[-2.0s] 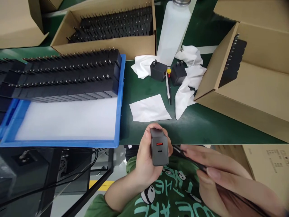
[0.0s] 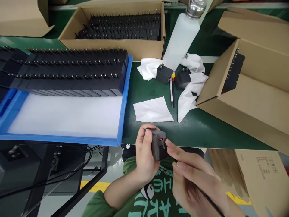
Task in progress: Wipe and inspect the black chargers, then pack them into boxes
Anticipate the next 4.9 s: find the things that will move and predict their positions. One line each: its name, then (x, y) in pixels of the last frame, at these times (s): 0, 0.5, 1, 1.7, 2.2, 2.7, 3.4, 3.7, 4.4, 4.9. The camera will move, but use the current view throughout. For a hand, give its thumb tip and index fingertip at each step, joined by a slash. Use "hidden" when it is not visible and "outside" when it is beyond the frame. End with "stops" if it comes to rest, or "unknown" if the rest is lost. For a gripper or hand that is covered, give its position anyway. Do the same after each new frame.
black USB charger: (158, 145) (155, 140) (149, 146) (146, 149) (142, 141) (131, 141) (137, 142) (141, 143) (141, 149) (134, 150)
black tweezers: hidden hidden (230, 150) (192, 130) (186, 125) stops
short cable with yellow USB plug: (173, 79) (173, 79) (173, 79) (173, 79) (173, 79) (172, 79) (191, 137) (189, 152) (160, 156) (157, 153)
left hand: (147, 129)/(154, 131) (150, 131)/(149, 129) (134, 128)/(148, 130) (132, 129)/(147, 131) (131, 123)/(142, 126) (120, 125)/(133, 126) (127, 124)/(138, 125) (130, 125)/(141, 127) (127, 133)/(139, 132) (130, 148)/(131, 137)

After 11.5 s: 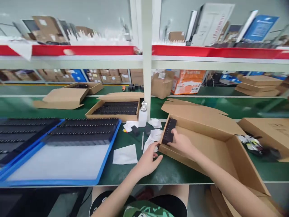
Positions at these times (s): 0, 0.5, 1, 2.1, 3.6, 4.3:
row of black chargers: (96, 138) (96, 138) (96, 138) (94, 141) (133, 171) (132, 170)
left hand: (161, 156)/(159, 143) (62, 161)/(62, 158) (56, 139)/(52, 132) (95, 147)/(95, 136) (134, 183)/(130, 163) (119, 179)/(123, 158)

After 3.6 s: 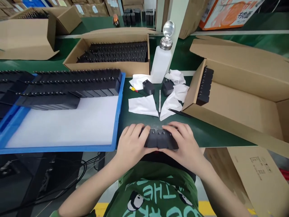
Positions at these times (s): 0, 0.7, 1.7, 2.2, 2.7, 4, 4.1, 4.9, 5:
flat white wipe: (143, 105) (143, 105) (141, 104) (177, 87) (177, 94) (176, 79) stops
crumpled white wipe: (173, 101) (173, 101) (173, 101) (173, 101) (169, 110) (176, 96) stops
left hand: (156, 147)/(149, 129) (140, 148)/(139, 124) (142, 153)/(143, 126) (141, 149)/(143, 126) (141, 149)/(144, 127) (143, 155)/(144, 129) stops
right hand: (161, 148)/(164, 128) (175, 148)/(177, 129) (146, 102)/(150, 105) (175, 70)/(178, 73) (165, 105)/(169, 103) (135, 83)/(138, 79) (135, 81)/(138, 78) (137, 81)/(141, 79) (136, 82)/(140, 80)

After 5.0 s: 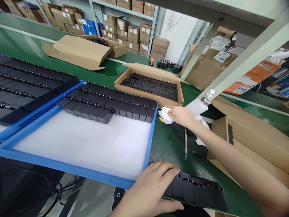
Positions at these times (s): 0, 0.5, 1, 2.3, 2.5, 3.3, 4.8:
folded white wipe: (167, 115) (166, 114) (167, 115) (213, 97) (213, 97) (229, 107) (235, 100)
white dispenser bottle with metal cap: (198, 107) (198, 107) (198, 107) (194, 111) (188, 107) (199, 100) (208, 102)
left hand: (186, 214)/(180, 171) (186, 216)/(180, 172) (185, 215)/(180, 171) (197, 121)/(191, 110) (198, 111)/(194, 105) (220, 110)/(218, 102) (217, 107)/(214, 98)
right hand: (167, 116)/(170, 114) (167, 115)/(170, 114) (168, 114)/(171, 114) (203, 102)/(202, 99) (204, 101)/(203, 98) (224, 103)/(218, 102) (228, 95)/(223, 95)

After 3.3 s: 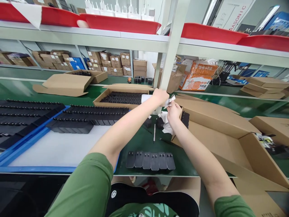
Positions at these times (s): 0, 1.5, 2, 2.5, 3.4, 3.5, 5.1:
row of black chargers: (150, 161) (150, 161) (150, 161) (150, 161) (150, 160) (151, 162) (150, 169)
folded white wipe: (171, 100) (172, 95) (158, 97) (189, 164) (147, 174) (176, 168) (146, 151)
white dispenser bottle with metal cap: (154, 101) (161, 100) (156, 110) stops
left hand: (166, 103)/(165, 99) (166, 102)/(164, 97) (159, 109)/(156, 104) (137, 164)/(139, 130) (132, 165)/(135, 149) (132, 170)/(134, 150) (160, 199)/(173, 170)
right hand: (171, 98)/(170, 99) (171, 93)/(171, 94) (161, 96)/(163, 97) (185, 172)/(181, 157) (146, 176)/(135, 168) (176, 181)/(171, 159) (153, 147)/(144, 144)

